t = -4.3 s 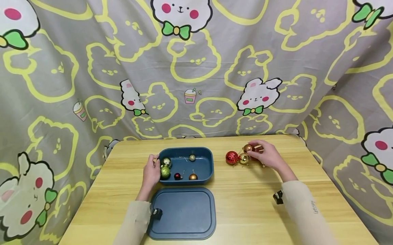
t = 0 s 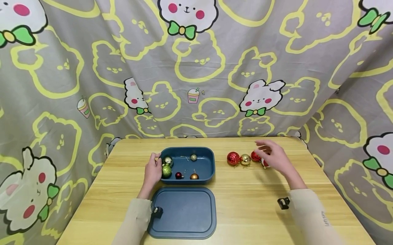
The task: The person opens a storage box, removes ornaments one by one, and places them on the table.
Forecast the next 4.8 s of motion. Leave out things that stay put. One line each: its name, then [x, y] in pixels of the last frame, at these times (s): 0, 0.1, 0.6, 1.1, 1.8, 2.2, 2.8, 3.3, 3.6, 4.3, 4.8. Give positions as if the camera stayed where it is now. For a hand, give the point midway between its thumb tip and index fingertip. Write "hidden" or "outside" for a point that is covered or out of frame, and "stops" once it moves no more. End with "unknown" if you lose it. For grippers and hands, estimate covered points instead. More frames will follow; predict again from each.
small orange-gold ball ornament: [194, 177] [194, 177] [194, 177] [194, 177] [193, 176] [194, 176] [196, 173] [195, 173] [195, 172] [199, 167] [206, 163]
right hand: [256, 147] [247, 148] [211, 161] [197, 171] [192, 176] [193, 176] [194, 175] [194, 174] [194, 174] [199, 169] [206, 165]

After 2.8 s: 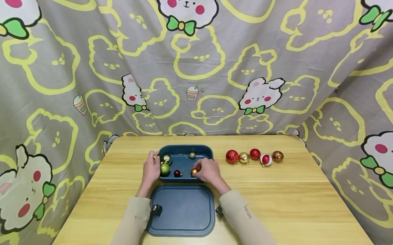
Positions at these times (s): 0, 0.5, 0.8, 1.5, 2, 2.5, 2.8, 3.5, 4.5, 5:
small orange-gold ball ornament: [195, 171] [194, 171] [194, 170] [198, 166] [205, 161] [218, 159] [224, 161] [233, 165] [233, 169] [233, 170]
right hand: [193, 173] [193, 173] [193, 172] [198, 168] [205, 163] [218, 161] [225, 162] [233, 166] [234, 170] [233, 171]

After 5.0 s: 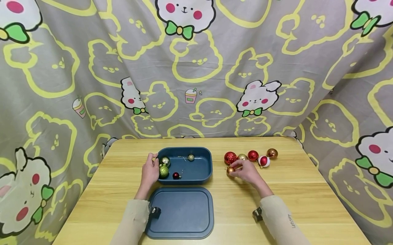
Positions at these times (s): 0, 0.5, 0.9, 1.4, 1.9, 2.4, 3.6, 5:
right hand: [231, 172] [231, 173] [231, 172] [232, 171] [231, 167] [215, 163] [176, 172] [174, 179]

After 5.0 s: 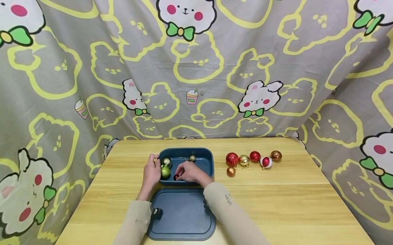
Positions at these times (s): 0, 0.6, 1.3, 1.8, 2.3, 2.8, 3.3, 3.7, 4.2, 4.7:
small dark red ball ornament: [177, 177] [178, 176] [179, 172] [184, 168] [198, 163] [217, 162] [236, 162] [242, 166] [241, 171] [240, 173]
right hand: [175, 180] [177, 178] [177, 175] [183, 171] [198, 166] [217, 164] [236, 164] [243, 168] [243, 173] [242, 176]

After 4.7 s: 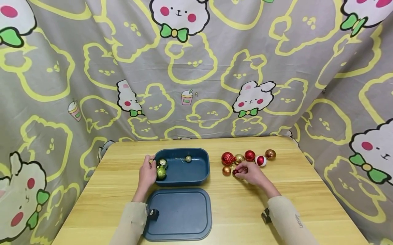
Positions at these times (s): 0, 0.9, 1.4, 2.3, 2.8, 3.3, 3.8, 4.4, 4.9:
right hand: [237, 175] [237, 173] [237, 168] [211, 163] [187, 169] [168, 174] [160, 174] stops

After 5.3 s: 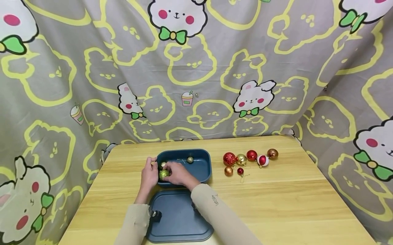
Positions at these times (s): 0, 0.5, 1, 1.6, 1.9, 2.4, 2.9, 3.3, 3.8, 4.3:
green glitter ball ornament: [164, 175] [167, 172] [170, 169] [179, 166] [185, 164] [198, 161] [217, 160] [230, 161] [243, 162] [250, 165]
right hand: [162, 176] [165, 173] [168, 170] [177, 166] [184, 165] [197, 162] [216, 160] [231, 161] [245, 162] [250, 165]

